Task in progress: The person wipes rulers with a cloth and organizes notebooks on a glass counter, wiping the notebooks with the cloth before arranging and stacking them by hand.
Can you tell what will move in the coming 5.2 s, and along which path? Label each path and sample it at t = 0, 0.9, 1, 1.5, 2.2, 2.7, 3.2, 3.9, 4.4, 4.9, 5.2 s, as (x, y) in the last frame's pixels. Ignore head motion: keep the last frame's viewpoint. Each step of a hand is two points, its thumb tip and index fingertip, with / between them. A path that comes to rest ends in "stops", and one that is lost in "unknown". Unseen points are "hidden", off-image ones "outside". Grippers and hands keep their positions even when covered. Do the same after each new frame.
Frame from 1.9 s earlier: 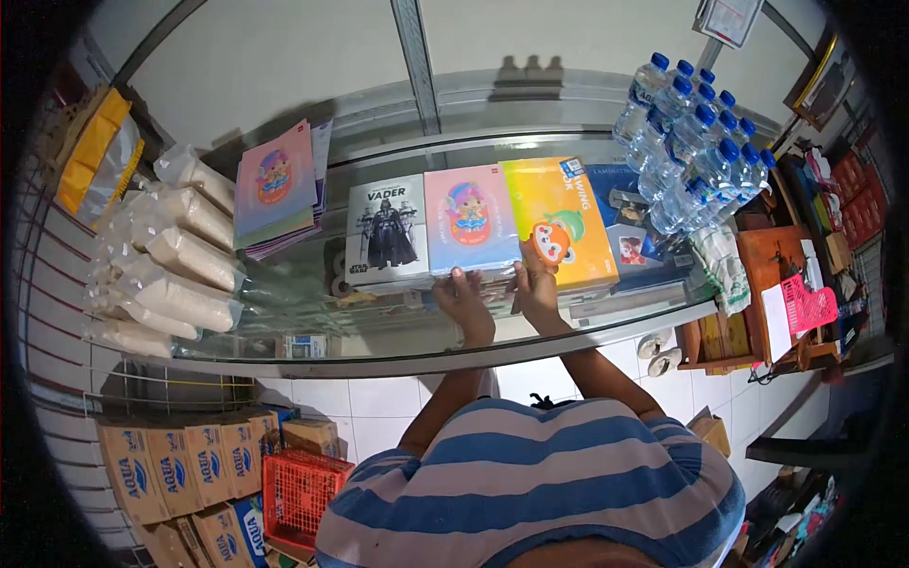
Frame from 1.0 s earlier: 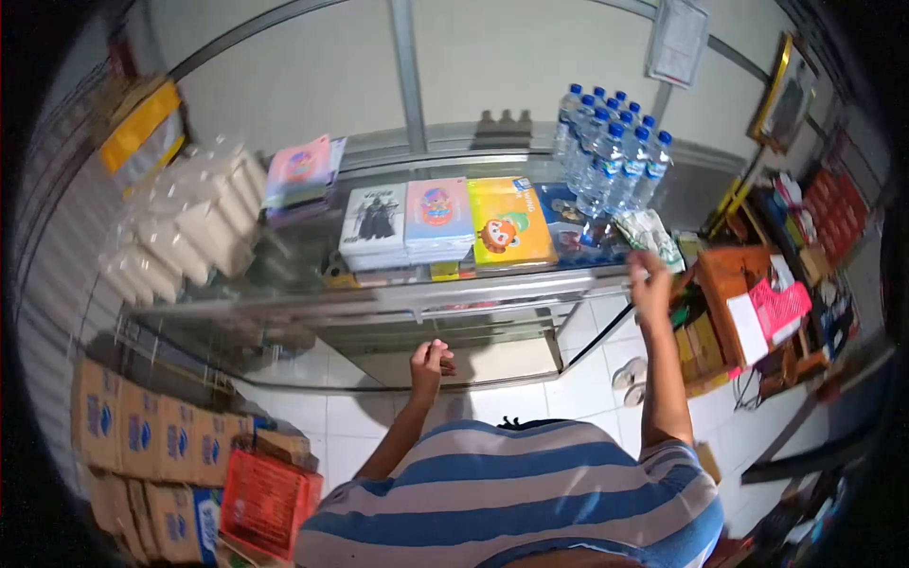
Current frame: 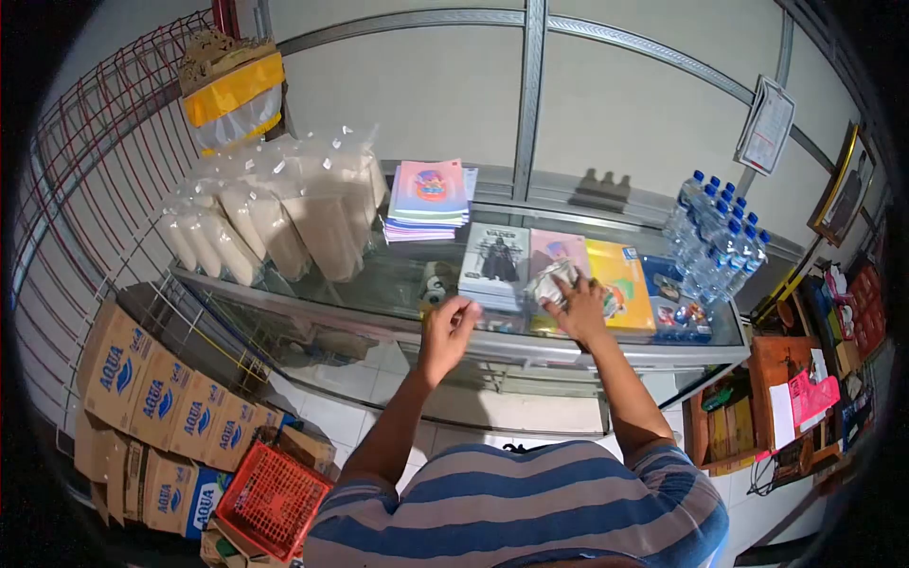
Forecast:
white and green cloth: (552, 283) (618, 279) (635, 262) (538, 276) (582, 265) (566, 267) (622, 280) (621, 278) (635, 272) (504, 308) (590, 277)
pink notebook with cartoon girl: (430, 187) (512, 253) (536, 305) (534, 326) (521, 282) (529, 307) (537, 187) (518, 218) stops
purple and green cartoon notebook: hidden (430, 198) (430, 198) (430, 198) (430, 198) (430, 198) (430, 198) (429, 194) (519, 244) (554, 315) (541, 319)
left hand: (475, 311)/(475, 315) (476, 279)/(484, 260) (505, 328)/(516, 318) (507, 354)/(517, 342) (490, 301)/(495, 295) (500, 313)/(506, 306) (507, 224)/(517, 202) (420, 225)/(426, 210) (475, 279)/(494, 256) (505, 367)/(513, 355) (509, 358)/(514, 344)
right hand: (544, 303)/(557, 276) (619, 289)/(630, 277) (632, 269)/(638, 264) (538, 291)/(541, 271) (580, 285)/(592, 263) (562, 281)/(578, 264) (622, 287)/(629, 278) (619, 289)/(629, 278) (632, 285)/(638, 276) (509, 326)/(509, 303) (592, 292)/(600, 277)

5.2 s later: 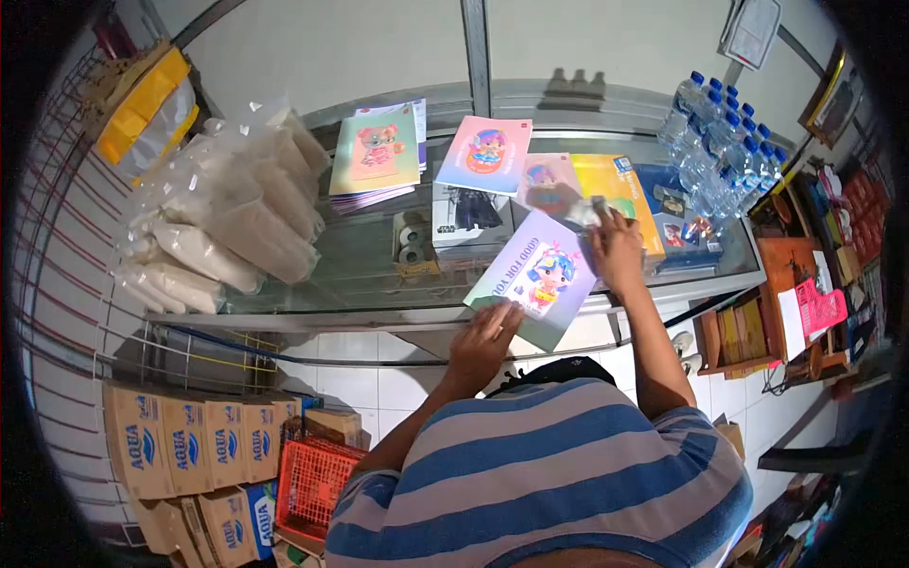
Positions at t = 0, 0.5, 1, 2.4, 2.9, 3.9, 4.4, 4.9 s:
white and green cloth: (588, 213) (501, 261) (622, 217) (619, 218) (653, 204) (666, 203) (544, 225) (647, 211)
purple and green cartoon notebook: (538, 280) (560, 256) (545, 239) (488, 156) stops
green and yellow notebook with pink bear: (375, 151) (375, 151) (375, 151) (376, 141) (551, 271) (551, 238) (548, 274) (485, 132)
left hand: (509, 330)/(512, 313) (506, 293)/(509, 282) (498, 257)/(500, 255) (368, 193)/(367, 171) (523, 315)/(539, 297) (506, 278)/(504, 260) (507, 286)/(504, 265) (467, 197)/(462, 166)
right hand: (592, 231)/(599, 210) (516, 290)/(515, 256) (620, 235)/(628, 217) (619, 235)/(627, 220) (646, 223)/(644, 215) (663, 215)/(659, 210) (543, 251)/(544, 223) (648, 230)/(656, 213)

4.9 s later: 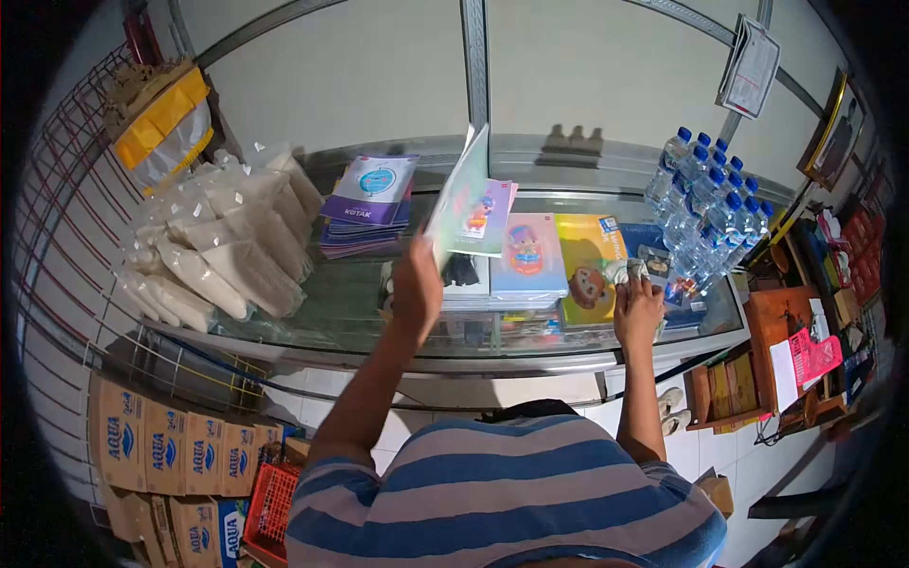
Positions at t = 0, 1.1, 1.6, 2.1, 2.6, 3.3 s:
white and green cloth: (623, 273) (623, 276) (595, 271) (626, 282) (597, 286) (650, 288)
white and purple notebook with blue circle: (369, 189) (442, 200) (533, 333) (543, 326) (615, 312) (563, 203)
left hand: (438, 257)/(434, 227) (405, 259)/(403, 239) (499, 382)/(513, 368) (492, 366)/(510, 350) (559, 324)/(567, 321) (561, 237)/(560, 224)
right hand: (623, 292)/(632, 275) (621, 292)/(630, 278) (594, 299)/(591, 281) (623, 302)/(631, 286) (602, 317)/(609, 292) (651, 310)/(653, 292)

